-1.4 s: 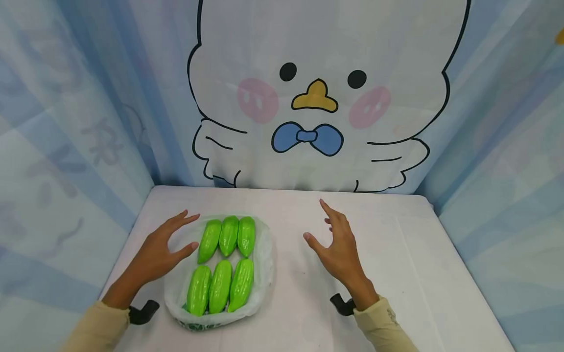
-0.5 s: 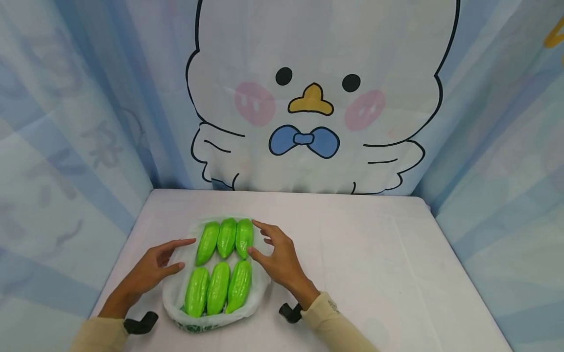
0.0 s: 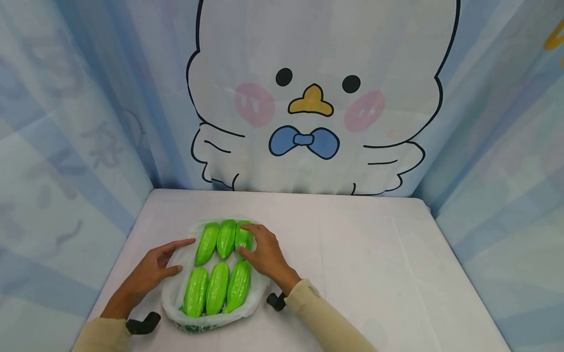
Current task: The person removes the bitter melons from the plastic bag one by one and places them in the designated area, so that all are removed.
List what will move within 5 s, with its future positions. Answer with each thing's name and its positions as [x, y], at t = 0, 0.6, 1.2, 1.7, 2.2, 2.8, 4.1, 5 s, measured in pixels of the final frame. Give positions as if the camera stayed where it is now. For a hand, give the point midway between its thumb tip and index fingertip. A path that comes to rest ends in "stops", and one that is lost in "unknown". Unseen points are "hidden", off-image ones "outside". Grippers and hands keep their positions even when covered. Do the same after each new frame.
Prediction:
green bitter melon: [244, 238] [243, 237] [242, 238] [242, 236] [256, 232] [283, 230] [286, 238] [288, 237]
right hand: [241, 236] [239, 233] [239, 235] [240, 235] [255, 231] [281, 229] [289, 230] [268, 240]

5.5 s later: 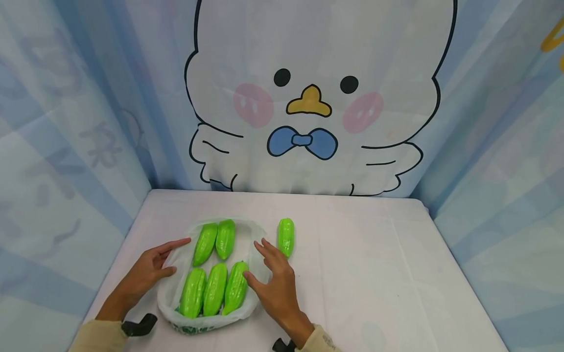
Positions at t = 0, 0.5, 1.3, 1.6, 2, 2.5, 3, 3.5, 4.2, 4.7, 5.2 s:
green bitter melon: [235, 287] [235, 287] [236, 286] [238, 283] [239, 282] [239, 278] [250, 265] [275, 245] [302, 234] [309, 237] [309, 238]
right hand: [251, 256] [237, 272] [232, 280] [234, 280] [237, 278] [238, 273] [250, 259] [276, 241] [304, 229] [310, 232] [312, 232]

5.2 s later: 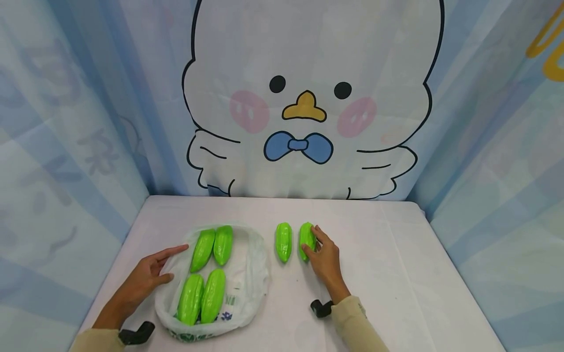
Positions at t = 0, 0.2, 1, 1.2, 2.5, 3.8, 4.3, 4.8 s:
green bitter melon: [213, 295] [213, 295] [213, 295] [213, 295] [213, 295] [235, 273] [259, 254] [291, 240]
right hand: [309, 235] [310, 232] [280, 237] [265, 246] [213, 284] [235, 259] [261, 243] [292, 232]

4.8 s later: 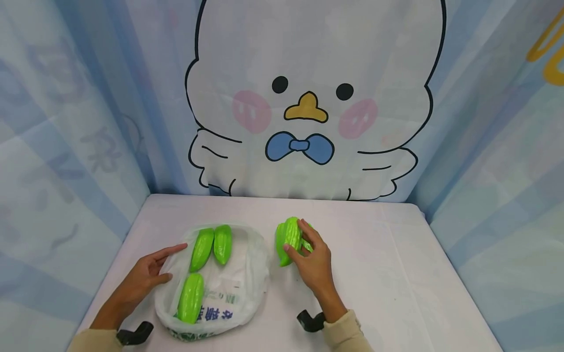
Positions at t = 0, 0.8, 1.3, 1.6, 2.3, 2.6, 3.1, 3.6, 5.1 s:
green bitter melon: [292, 240] [323, 236] [328, 241] stops
right hand: [293, 231] [324, 228] [330, 233] [329, 234] [315, 225] [288, 230] [247, 243] [229, 247] [221, 248]

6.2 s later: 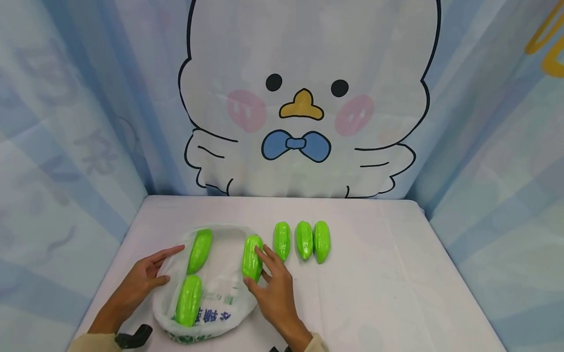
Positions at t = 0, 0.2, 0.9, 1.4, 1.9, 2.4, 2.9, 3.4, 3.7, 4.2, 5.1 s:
green bitter melon: [252, 258] [260, 262] [276, 281] [277, 284] [278, 286] stops
green bitter melon: [188, 300] [188, 300] [188, 300] [188, 300] [188, 300] [188, 300] [188, 300] [188, 300] [188, 299] [188, 298] [205, 283]
right hand: [253, 260] [260, 265] [275, 282] [277, 285] [279, 285] [273, 277] [235, 274] [197, 285] [187, 288] [189, 285] [209, 268]

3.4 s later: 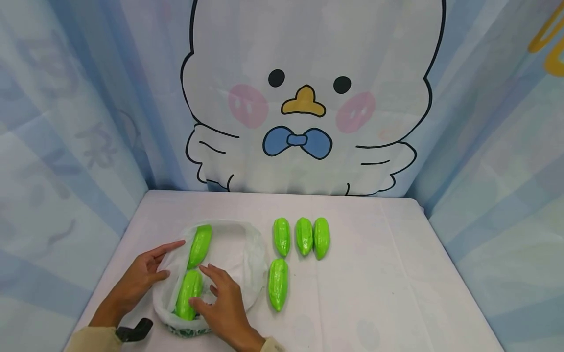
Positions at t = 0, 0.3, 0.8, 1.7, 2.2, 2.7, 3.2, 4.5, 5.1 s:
green bitter melon: [189, 293] [188, 293] [188, 292] [206, 277] [228, 273] [256, 274] [289, 273] [304, 283] [304, 278]
right hand: [197, 279] [188, 282] [190, 280] [210, 263] [230, 261] [260, 263] [293, 262] [308, 268] [292, 251]

